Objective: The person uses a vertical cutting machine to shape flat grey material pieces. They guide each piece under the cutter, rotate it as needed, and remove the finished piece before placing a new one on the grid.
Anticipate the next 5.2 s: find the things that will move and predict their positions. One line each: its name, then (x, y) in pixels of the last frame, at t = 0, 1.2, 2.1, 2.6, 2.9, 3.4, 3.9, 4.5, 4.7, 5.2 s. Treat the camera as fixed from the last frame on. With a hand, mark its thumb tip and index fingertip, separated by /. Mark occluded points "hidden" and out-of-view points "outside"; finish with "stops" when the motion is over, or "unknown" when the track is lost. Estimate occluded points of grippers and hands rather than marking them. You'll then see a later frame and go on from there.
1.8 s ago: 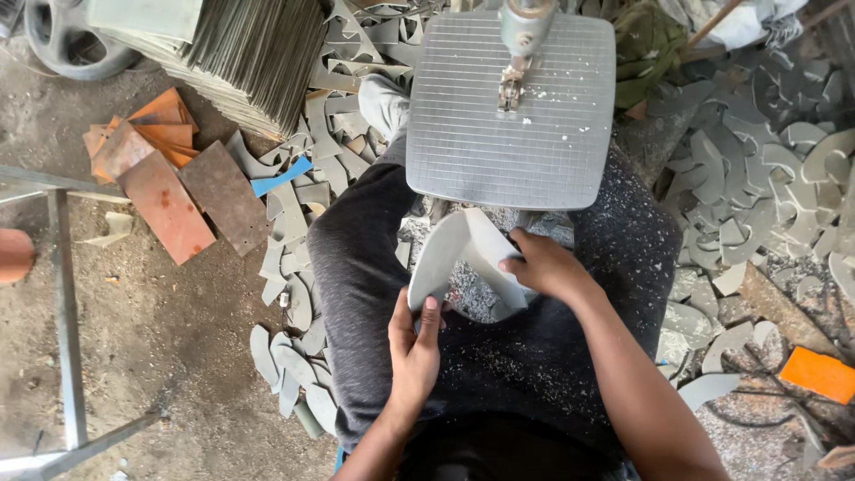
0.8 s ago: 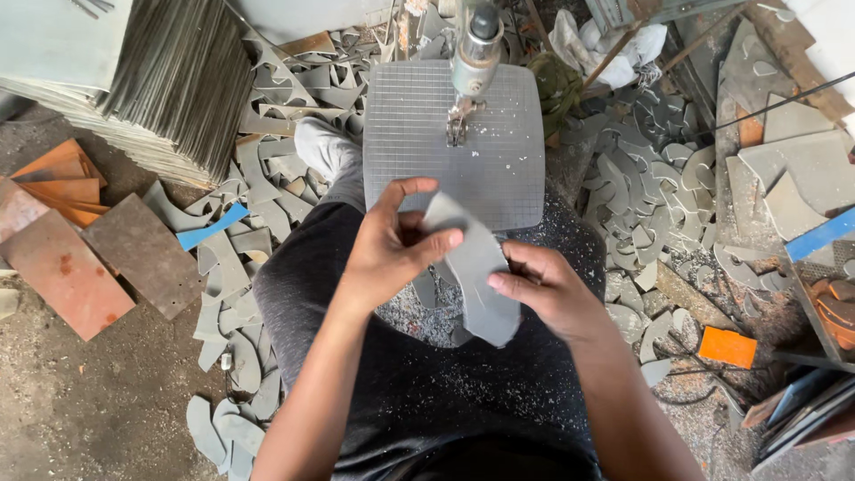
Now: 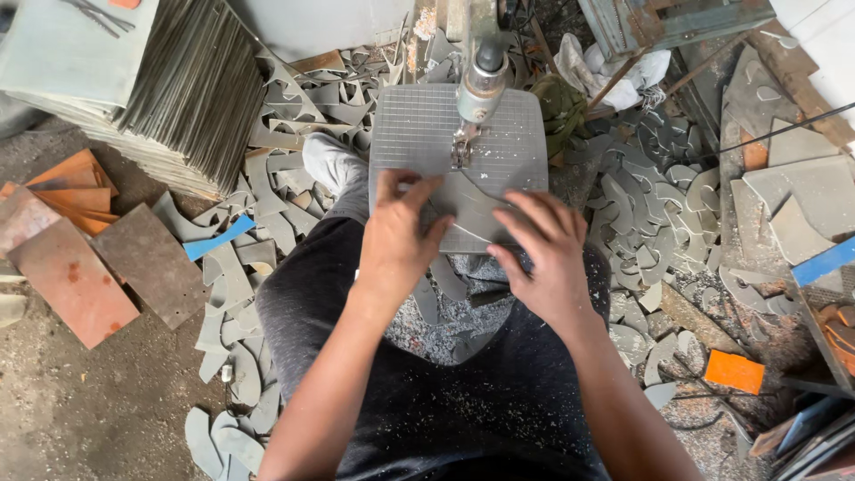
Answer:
left hand: (447, 222)/(439, 180) (480, 237)/(450, 188) (488, 246)/(454, 190) (488, 244)/(454, 189) (487, 241)/(453, 188) (485, 238)/(451, 185) (483, 232)/(447, 182) (477, 223)/(440, 174) stops
right hand: (496, 244)/(503, 216) (502, 233)/(496, 210) (508, 229)/(498, 208) (504, 232)/(498, 209) (502, 228)/(498, 209) (500, 227)/(496, 210) (495, 231)/(493, 213) (487, 232)/(489, 217) stops

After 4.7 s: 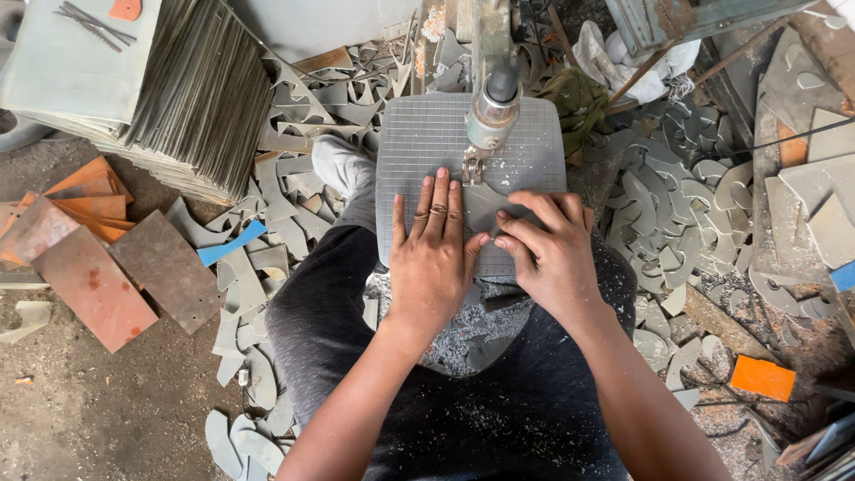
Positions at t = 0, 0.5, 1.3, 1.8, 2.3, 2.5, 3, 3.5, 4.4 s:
left hand: (486, 234)/(449, 182) (487, 229)/(452, 180) (480, 216)/(451, 168) (478, 212)/(453, 163) (479, 209)/(454, 160) (476, 207)/(455, 158) (471, 203)/(460, 149) (468, 197)/(465, 145) (463, 193)/(466, 138)
right hand: (498, 241)/(499, 225) (501, 236)/(501, 224) (491, 234)/(495, 219) (488, 232)/(500, 224) (487, 230)/(502, 224) (485, 228)/(500, 224) (479, 227)/(493, 221) (498, 238)/(492, 208) (478, 238)/(502, 198)

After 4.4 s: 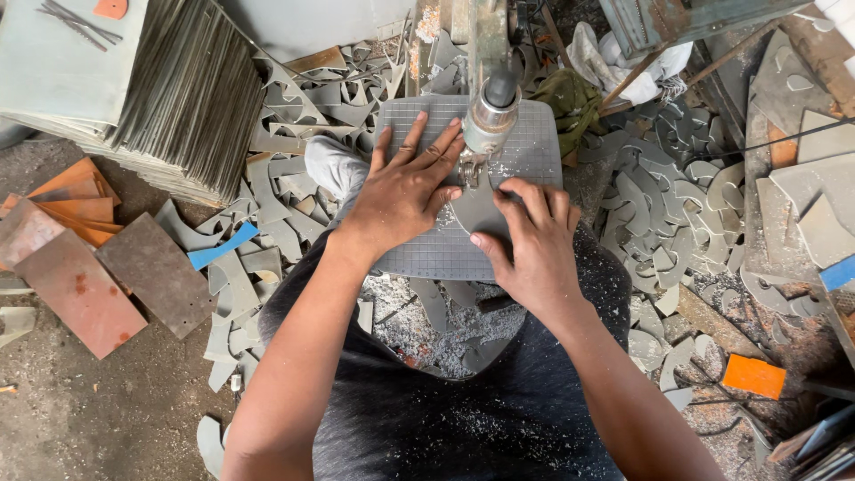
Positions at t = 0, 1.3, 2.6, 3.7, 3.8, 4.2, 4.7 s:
curved grey flat piece: (476, 203) (471, 200) (470, 197) (471, 184) (472, 182) (474, 174) (476, 169)
left hand: (458, 196)/(460, 140) (465, 207)/(446, 149) (484, 233)/(443, 181) (461, 216)/(445, 169) (460, 214)/(446, 169) (452, 209)/(447, 164) (445, 200)/(451, 162)
right hand: (473, 241)/(497, 200) (495, 229)/(491, 200) stops

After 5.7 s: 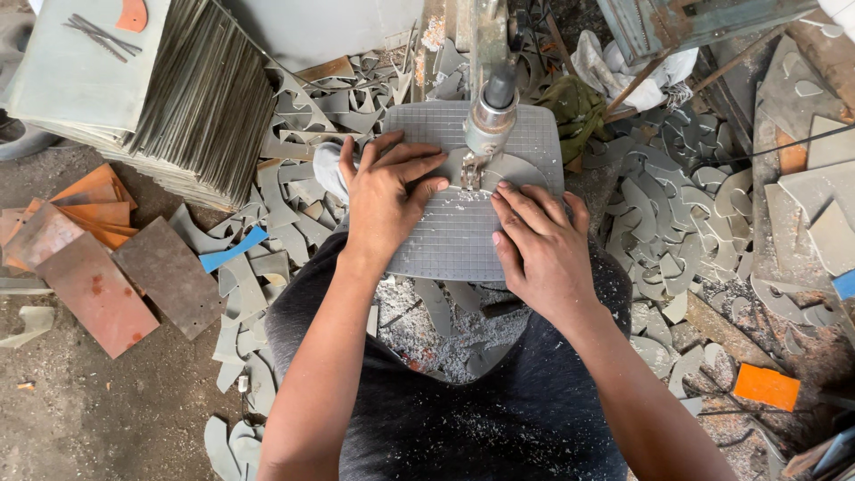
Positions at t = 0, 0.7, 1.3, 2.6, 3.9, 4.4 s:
curved grey flat piece: (482, 170) (484, 150) hidden hidden hidden hidden
curved grey flat piece with mark: (434, 305) (434, 305) (434, 305) (430, 343) (500, 252) (504, 276)
left hand: (446, 187)/(444, 159) (430, 161)/(429, 134) (410, 150)/(414, 133) (389, 157)/(395, 134) (472, 270)/(464, 239) (459, 277)/(457, 252)
right hand: (500, 234)/(498, 199) (510, 201)/(521, 171) (532, 290)/(551, 316) (442, 354)/(438, 346) (517, 265)/(522, 239) (537, 303)/(528, 277)

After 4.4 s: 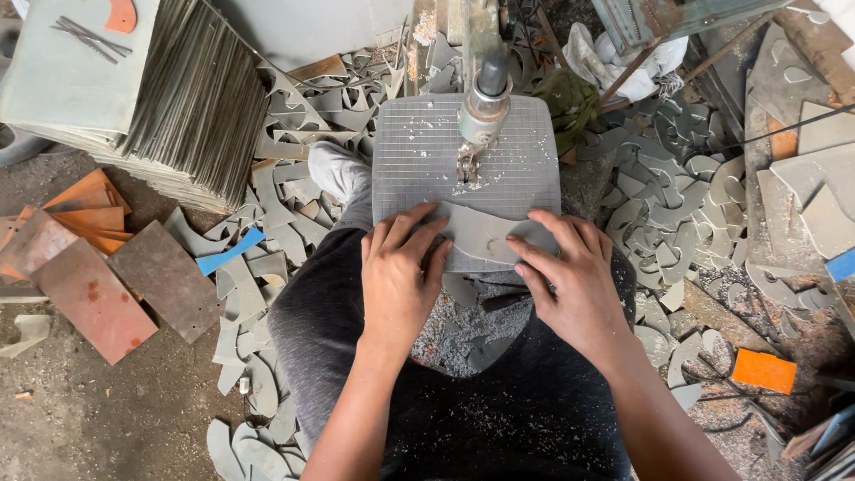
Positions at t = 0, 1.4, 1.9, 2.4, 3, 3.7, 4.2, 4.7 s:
curved grey flat piece with mark: (481, 234) (478, 224) (478, 204) (472, 219) (454, 226) (445, 225) stops
left hand: (444, 247)/(441, 222) (470, 243)/(435, 213) (459, 231)/(447, 201) (453, 251)/(426, 213) (431, 267)/(413, 234) (423, 260)/(407, 227) stops
right hand: (519, 271)/(510, 246) (510, 254)/(520, 223) (508, 209)/(517, 177) (500, 226)/(517, 190) (483, 237)/(492, 202) (475, 232)/(487, 203) stops

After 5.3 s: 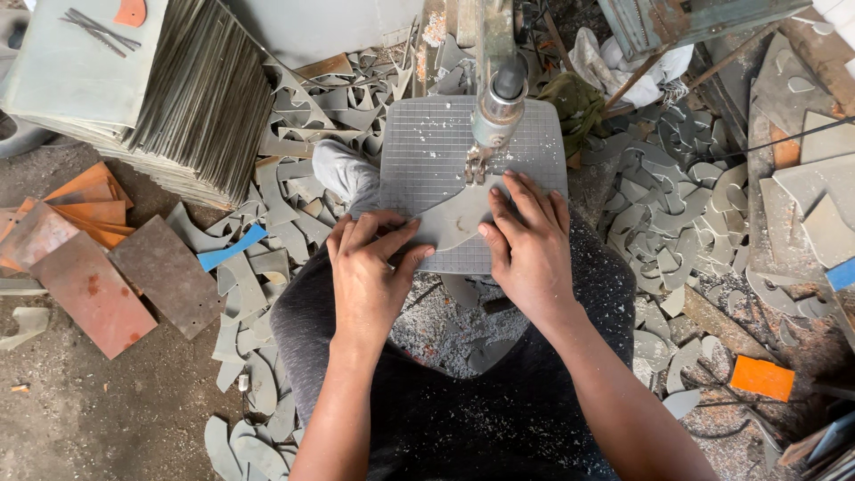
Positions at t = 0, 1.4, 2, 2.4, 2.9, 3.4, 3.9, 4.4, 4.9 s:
curved grey flat piece with mark: (457, 219) (459, 215) (462, 214) (465, 213) (467, 212) (467, 211) stops
left hand: (432, 254)/(417, 223) (438, 247)/(421, 220) (446, 248)/(427, 222) (454, 247)/(432, 223) (459, 246)/(438, 224) (461, 243)/(438, 223) (461, 241)/(438, 221) (468, 239)/(445, 225) (474, 240)/(451, 226)
right hand: (484, 227)/(494, 197) (489, 219)/(495, 190) (495, 217)/(497, 185) (500, 210)/(497, 182) (503, 206)/(494, 178) (502, 201)/(493, 177) (501, 197)/(506, 167) (497, 213)/(503, 187) (495, 212)/(501, 182)

